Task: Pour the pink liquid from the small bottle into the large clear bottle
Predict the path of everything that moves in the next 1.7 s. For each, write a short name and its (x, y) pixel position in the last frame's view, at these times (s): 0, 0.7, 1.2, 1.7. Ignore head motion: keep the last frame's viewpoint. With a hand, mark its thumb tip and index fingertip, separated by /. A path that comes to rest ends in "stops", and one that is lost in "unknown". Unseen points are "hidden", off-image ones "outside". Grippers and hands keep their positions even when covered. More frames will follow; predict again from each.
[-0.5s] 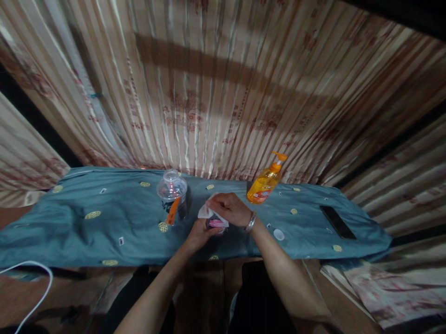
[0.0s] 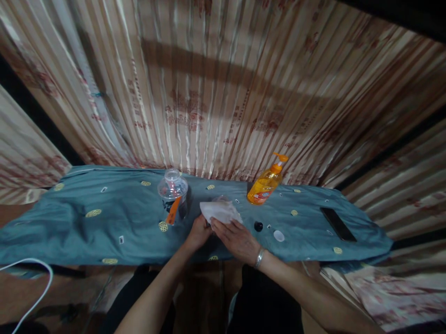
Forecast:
small clear bottle with pink label: (217, 219) (216, 217) (217, 217) (208, 219)
white wiping tissue: (221, 212) (225, 218) (227, 222) (210, 246)
left hand: (219, 219)/(218, 210) (220, 226)/(212, 208) (220, 226)/(213, 207) (212, 220)/(202, 207)

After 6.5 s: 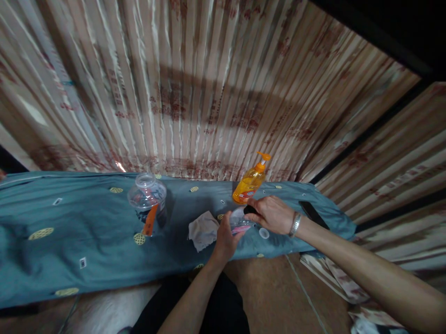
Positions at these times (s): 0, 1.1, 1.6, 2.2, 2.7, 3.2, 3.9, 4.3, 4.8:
small clear bottle with pink label: (238, 222) (252, 206) stops
large clear plastic bottle: (148, 204) (148, 204) (148, 204) (148, 204) (154, 200) (177, 222) (183, 226) stops
black bottle cap: (249, 211) (264, 189) stops
white bottle cap: (264, 233) (264, 233) (264, 233) (265, 237) (208, 239) (206, 218) (207, 224) (203, 220) (202, 227)
left hand: (241, 231)/(231, 212) (249, 250)/(247, 223) (236, 240)/(233, 221) (155, 229)/(145, 216) (167, 213)/(138, 195) (173, 233)/(168, 212) (171, 239)/(176, 215) stops
right hand: (245, 214)/(249, 208) (262, 194)/(262, 188) (269, 207)/(273, 192) (260, 235)/(259, 232) (209, 245)/(205, 229) (204, 223)/(204, 206) (210, 229)/(203, 217) (204, 224)/(205, 213) (210, 229)/(200, 219)

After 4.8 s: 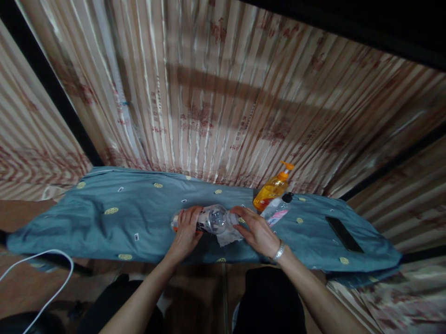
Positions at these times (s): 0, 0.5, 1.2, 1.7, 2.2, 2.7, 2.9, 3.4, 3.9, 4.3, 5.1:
large clear plastic bottle: (207, 219) (208, 218) (208, 218) (206, 218) (205, 208) (208, 213) (206, 209) (213, 213) (217, 224) (237, 229) (220, 234)
white wiping tissue: (229, 236) (229, 236) (229, 236) (229, 236) (222, 222) (222, 193) (218, 214) (230, 207) (234, 222) (265, 220) (219, 204)
white bottle cap: (233, 218) (234, 216) (233, 215) (231, 216) (212, 186) (216, 190) (210, 186) (214, 190) (216, 196) (247, 206) (225, 211)
left hand: (197, 229)/(202, 209) (197, 229)/(203, 209) (197, 228)/(203, 208) (198, 228)/(203, 208) (208, 222)/(193, 199) (214, 225)/(203, 203) (211, 222)/(200, 203) (214, 227)/(204, 206) (227, 235)/(217, 214) (240, 244)/(230, 213) (226, 252)/(221, 222)
right hand: (236, 224)/(228, 214) (235, 224)/(229, 211) (232, 221)/(229, 207) (230, 213)/(232, 217) (221, 229)/(218, 221) (224, 194)/(212, 196) (218, 205)/(208, 206) (230, 196)/(220, 207) (233, 212)/(226, 199) (272, 209)/(254, 202) (233, 198)/(221, 209)

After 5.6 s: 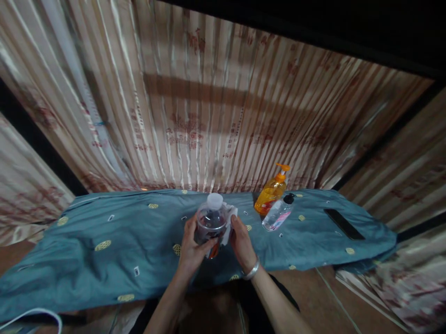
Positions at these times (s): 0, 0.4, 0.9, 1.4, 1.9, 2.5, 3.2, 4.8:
large clear plastic bottle: (211, 227) (205, 225) (214, 237) (213, 221) (218, 230) (199, 225) (181, 219) (197, 231)
white wiping tissue: (229, 221) (219, 216) (223, 207) (230, 212) (230, 214) (215, 238) (206, 253) (215, 235)
white bottle cap: (215, 200) (194, 199) (213, 212) (214, 198) (215, 206) (190, 199) (157, 197) (187, 204)
left hand: (215, 236)/(200, 215) (215, 229)/(200, 211) (220, 245)/(207, 218) (211, 231)/(199, 214) (227, 241)/(211, 220) (207, 230)/(191, 219) (191, 221)/(172, 216) (208, 236)/(191, 217)
right hand: (231, 214)/(221, 210) (220, 217)/(214, 201) (223, 199)/(212, 210) (232, 202)/(219, 202) (233, 208)/(219, 201) (213, 222)/(203, 233) (209, 228)/(199, 243) (215, 224)/(207, 214)

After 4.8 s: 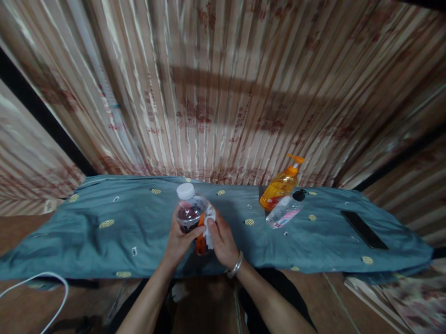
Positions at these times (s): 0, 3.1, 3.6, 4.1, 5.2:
large clear plastic bottle: (194, 219) (215, 233) (227, 245) (213, 225) (226, 242)
white wiping tissue: (210, 225) (233, 219) (217, 214) (227, 214) (215, 209)
white bottle cap: (185, 191) (219, 203) (232, 212) (217, 198) (229, 207)
left hand: (204, 225)/(189, 205) (224, 246)/(212, 219) (231, 263)/(229, 231) (223, 237)/(196, 202) (230, 258)/(226, 222)
right hand: (210, 215)/(203, 203) (238, 200)/(217, 199) (224, 179)/(211, 196) (228, 208)/(220, 195) (224, 183)/(214, 206)

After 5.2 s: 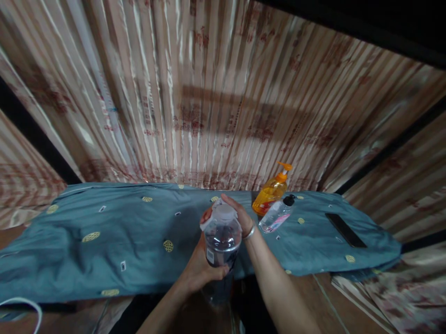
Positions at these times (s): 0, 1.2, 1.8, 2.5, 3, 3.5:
large clear plastic bottle: (222, 250) (210, 224) (201, 220) (182, 217) (197, 223) (193, 220)
white wiping tissue: (211, 217) (221, 217) (224, 236) (206, 267) (214, 242) (209, 237)
white bottle cap: (224, 214) (209, 194) (189, 188) (167, 188) (192, 196) (188, 193)
left hand: (227, 268)/(222, 230) (228, 231)/(210, 209) (215, 224)/(188, 201) (200, 221)/(168, 201) (207, 236)/(185, 210) (205, 236)/(177, 208)
right hand: (220, 192)/(210, 215) (217, 233)/(221, 203) (225, 215)/(209, 224) (210, 236)/(195, 254) (214, 227)/(206, 222) (211, 228)/(205, 212)

